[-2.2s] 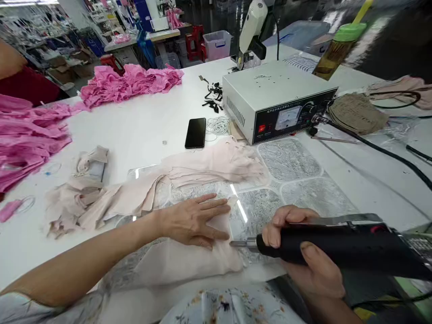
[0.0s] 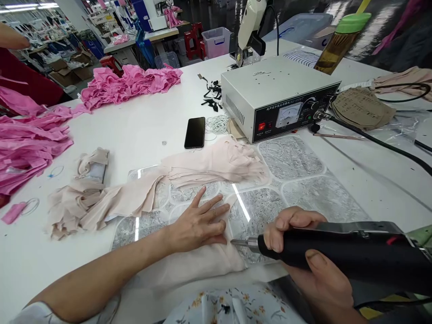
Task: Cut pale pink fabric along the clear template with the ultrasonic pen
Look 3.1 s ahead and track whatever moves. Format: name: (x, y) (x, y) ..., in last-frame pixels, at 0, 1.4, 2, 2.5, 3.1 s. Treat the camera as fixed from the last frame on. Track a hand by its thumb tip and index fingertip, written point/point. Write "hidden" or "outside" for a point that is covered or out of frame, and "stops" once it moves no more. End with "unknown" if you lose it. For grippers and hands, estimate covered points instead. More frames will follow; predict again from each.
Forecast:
black ultrasonic pen: (335, 249) (318, 231) (319, 229) (318, 225) (318, 222)
right hand: (315, 248)/(300, 230) (287, 223)/(281, 211) (286, 219)/(282, 207) (285, 216)/(283, 206) (282, 211)/(281, 204)

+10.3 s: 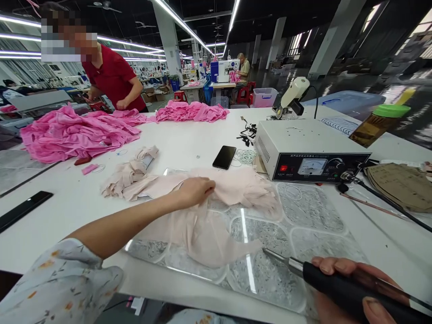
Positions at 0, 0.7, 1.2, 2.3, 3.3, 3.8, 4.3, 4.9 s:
black ultrasonic pen: (351, 292) (391, 314) outside (399, 318) (383, 306) (375, 299) (372, 295) (381, 305)
sheer pale pink fabric piece: (196, 232) (186, 222) (188, 218) (189, 215) stops
left hand: (210, 187)/(210, 191) (219, 256)/(231, 247) (235, 260)/(254, 269) (233, 260)/(254, 271) (234, 260)/(252, 272) (233, 260)/(248, 268) (234, 261)/(249, 272) (233, 260)/(249, 268)
right hand: (367, 292)/(352, 275) (387, 304)/(380, 276) (404, 316)/(382, 279) (409, 317)/(386, 279) (377, 299)/(365, 282) (379, 302)/(366, 277) (365, 291)/(356, 275) (369, 296)/(359, 277)

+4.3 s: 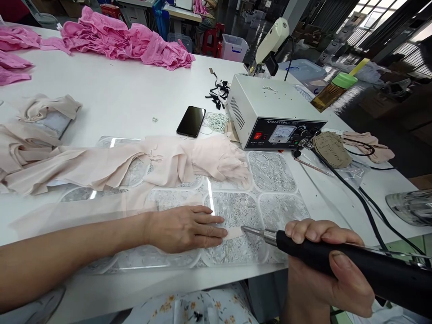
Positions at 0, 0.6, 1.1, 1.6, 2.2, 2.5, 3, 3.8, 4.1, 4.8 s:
black ultrasonic pen: (341, 260) (349, 269) (344, 266) (332, 262) (334, 263) (335, 275) (333, 276) (352, 272) (360, 258) (372, 249)
sheer pale pink fabric piece: (140, 206) (139, 205) (138, 205) (138, 205) (138, 205) (137, 205) (137, 206) (135, 207) (156, 227) (160, 220)
left hand: (207, 245)/(222, 248) (207, 244)/(222, 245) (207, 245)/(222, 247) (208, 244)/(221, 246) (208, 245)/(221, 246) (208, 245)/(221, 247) (208, 245)/(219, 246) (210, 242)/(223, 235) (213, 232)/(229, 225) (210, 234)/(239, 227)
right hand: (334, 257)/(327, 243) (340, 263)/(331, 246) (342, 263)/(332, 244) (318, 260)/(311, 239) (318, 259)/(311, 243) (327, 272)/(315, 253) (325, 276)/(313, 256) (331, 260)/(331, 247) (329, 241)/(327, 228) (331, 231)/(329, 218)

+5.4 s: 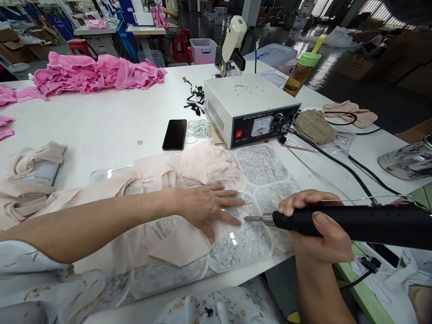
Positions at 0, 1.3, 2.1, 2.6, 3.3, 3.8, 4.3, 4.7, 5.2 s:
black ultrasonic pen: (341, 222) (352, 219) (372, 215) (354, 213) (338, 237) (331, 236) (326, 238) (322, 242) (317, 245)
left hand: (213, 244)/(241, 226) (219, 247)/(221, 240) (214, 241)/(217, 233) (213, 242)/(220, 239) (210, 244)/(220, 241) stops
right hand: (315, 214)/(309, 203) (314, 211)/(309, 199) (321, 207)/(313, 196) (313, 205)/(308, 196) (313, 235)/(303, 218) (303, 231)/(295, 218) (301, 235)/(295, 223) (295, 237)/(286, 225) (292, 240)/(285, 229)

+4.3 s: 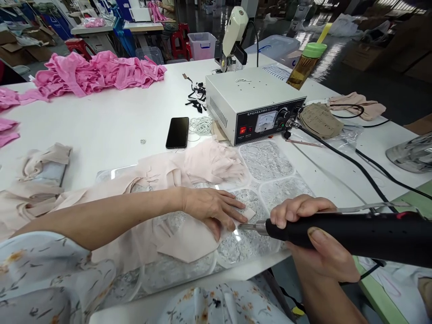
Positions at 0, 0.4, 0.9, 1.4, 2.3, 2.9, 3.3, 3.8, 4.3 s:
black ultrasonic pen: (339, 232) (335, 236) (329, 240) (314, 248) (309, 253) (333, 258) (368, 262) (377, 252) (357, 247)
sheer pale pink fabric piece: (171, 236) (171, 235) (171, 238) (171, 239) (171, 239) (170, 241) (169, 246) (159, 246) (160, 246)
left hand: (221, 242)/(227, 239) (221, 241)/(227, 240) (219, 241)/(227, 240) (217, 242)/(228, 237) (217, 240)/(228, 242) (217, 241)/(225, 240) (223, 243)/(236, 237) (209, 268)/(222, 241) (215, 274)/(227, 248)
right hand: (312, 230)/(305, 218) (306, 232)/(297, 220) (304, 235)/(296, 225) (300, 246)/(292, 232) (297, 254)/(287, 240) (331, 257)/(318, 236) (347, 256)/(338, 235) (345, 244)/(337, 227) (331, 239)/(323, 224)

